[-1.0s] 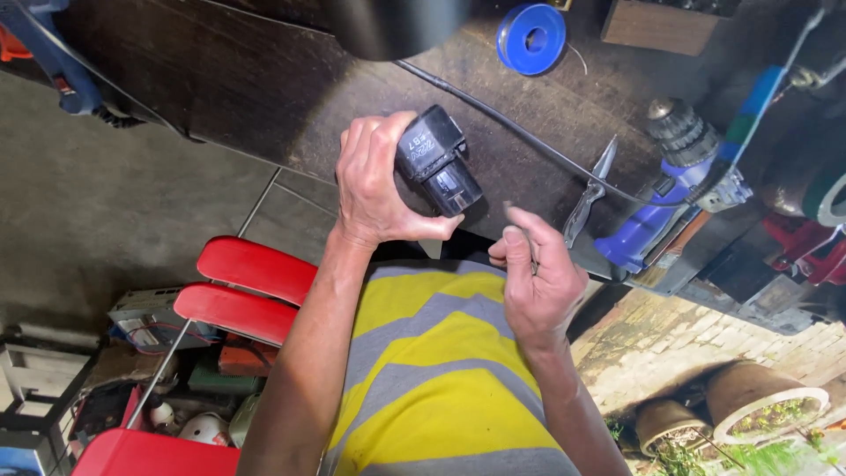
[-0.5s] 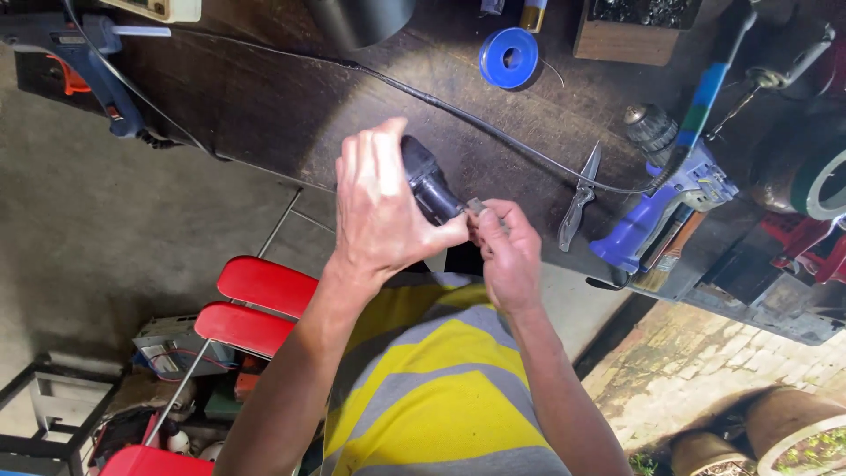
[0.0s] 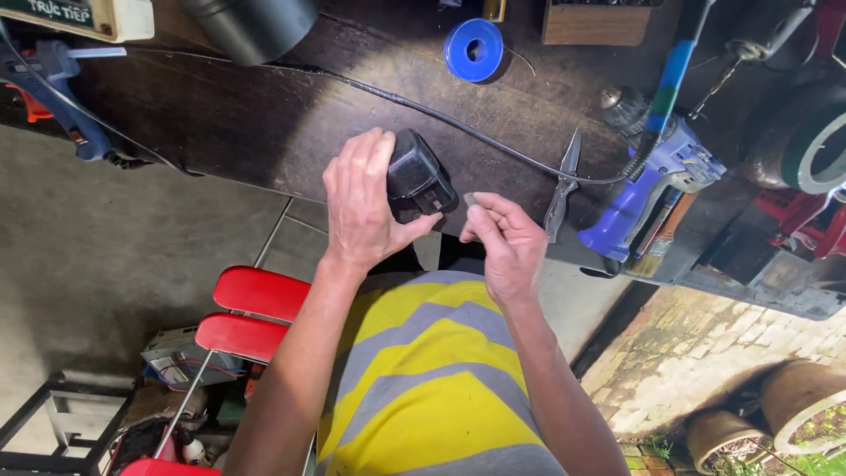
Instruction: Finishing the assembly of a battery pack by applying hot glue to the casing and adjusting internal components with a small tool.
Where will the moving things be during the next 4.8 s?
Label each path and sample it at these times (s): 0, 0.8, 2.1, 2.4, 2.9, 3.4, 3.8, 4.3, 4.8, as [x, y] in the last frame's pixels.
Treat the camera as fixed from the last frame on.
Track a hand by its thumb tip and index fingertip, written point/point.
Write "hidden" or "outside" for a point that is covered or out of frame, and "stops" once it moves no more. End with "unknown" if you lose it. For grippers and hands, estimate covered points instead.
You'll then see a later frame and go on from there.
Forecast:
small flat gray scraping tool: [471, 201] [445, 209] [456, 217] [455, 218] [453, 223] [455, 221] [455, 225] [464, 204] [454, 203]
right hand: [474, 210]/[476, 196] [450, 218]/[445, 212] [443, 203]/[448, 202] [441, 197]/[445, 206] [441, 200]/[445, 209] [442, 202]/[446, 210] [443, 203]/[446, 211] [459, 214]/[463, 210] [454, 213]/[454, 208]

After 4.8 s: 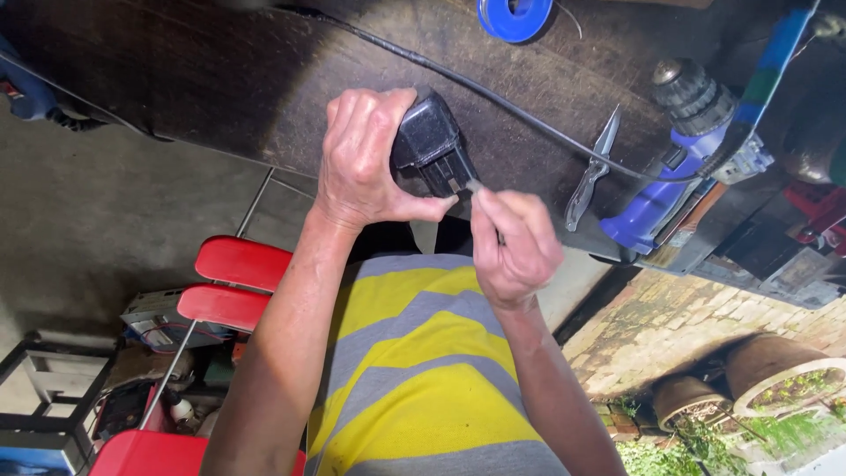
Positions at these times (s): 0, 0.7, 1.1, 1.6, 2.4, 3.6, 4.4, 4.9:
small flat gray scraping tool: [476, 188] hidden hidden [465, 223] [479, 207] stops
left hand: [461, 182]/[410, 99] [472, 195]/[412, 94] [475, 195]/[411, 95] [477, 195]/[413, 95] [467, 185]/[408, 97] [470, 195]/[411, 98] stops
right hand: [474, 199]/[477, 194] [463, 200]/[456, 183] [462, 203]/[455, 183] [459, 197]/[455, 184] [459, 183]/[468, 192] stops

